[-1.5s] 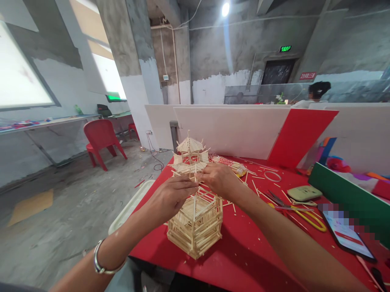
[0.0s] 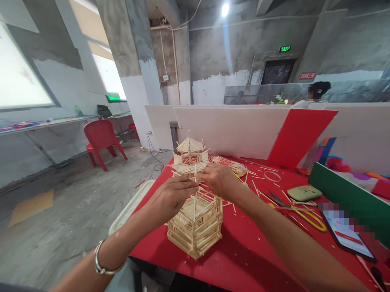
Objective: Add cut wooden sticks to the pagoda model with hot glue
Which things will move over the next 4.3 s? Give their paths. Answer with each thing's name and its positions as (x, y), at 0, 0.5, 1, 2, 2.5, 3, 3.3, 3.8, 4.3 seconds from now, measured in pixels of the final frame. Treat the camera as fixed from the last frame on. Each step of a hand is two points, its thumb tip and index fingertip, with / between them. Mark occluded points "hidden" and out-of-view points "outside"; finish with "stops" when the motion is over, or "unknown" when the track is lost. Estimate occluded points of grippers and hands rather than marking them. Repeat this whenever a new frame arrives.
hexagonal wooden stick pagoda frame: (194, 219) (194, 219) (194, 219) (190, 218) (186, 212) (185, 209) (186, 208) (181, 211) (181, 211)
left hand: (188, 192)/(202, 191) (187, 192)/(203, 189) (156, 191)/(159, 182) (162, 230)/(165, 220) (158, 219)/(163, 210) unknown
right hand: (203, 178)/(199, 179) (203, 177)/(196, 175) (239, 189)/(233, 181) (217, 251)/(212, 235) (206, 262)/(199, 241) (229, 235)/(222, 229) (217, 236)/(209, 225) (228, 205)/(225, 202) (225, 192)/(227, 194)

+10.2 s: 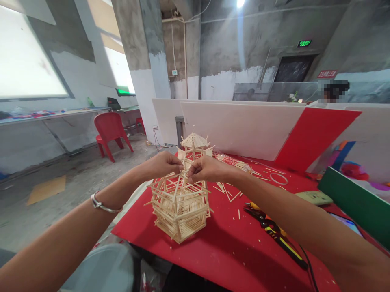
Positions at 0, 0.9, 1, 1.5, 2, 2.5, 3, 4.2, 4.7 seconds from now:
short wooden stick: (185, 172) (197, 176) (207, 185) (243, 261) (225, 254) (176, 265) (166, 255) (131, 206) (170, 188)
yellow hot glue gun: (261, 213) (261, 213) (264, 212) (274, 212) (277, 207) (242, 184) (223, 173) (266, 197) (229, 166)
left hand: (184, 169)/(182, 175) (198, 170)/(192, 174) (215, 185)/(208, 193) (246, 247)/(237, 241) (227, 240)/(223, 228) (178, 255)/(179, 250) (165, 241)/(167, 239) (130, 191)/(136, 194) (175, 194)/(174, 195)
right hand: (190, 182)/(191, 181) (202, 179)/(203, 174) (213, 195)/(214, 188) (284, 225)/(285, 221) (280, 218)/(280, 222) (238, 192)/(233, 194) (221, 179)/(218, 181) (255, 216)/(260, 222) (219, 183)/(235, 184)

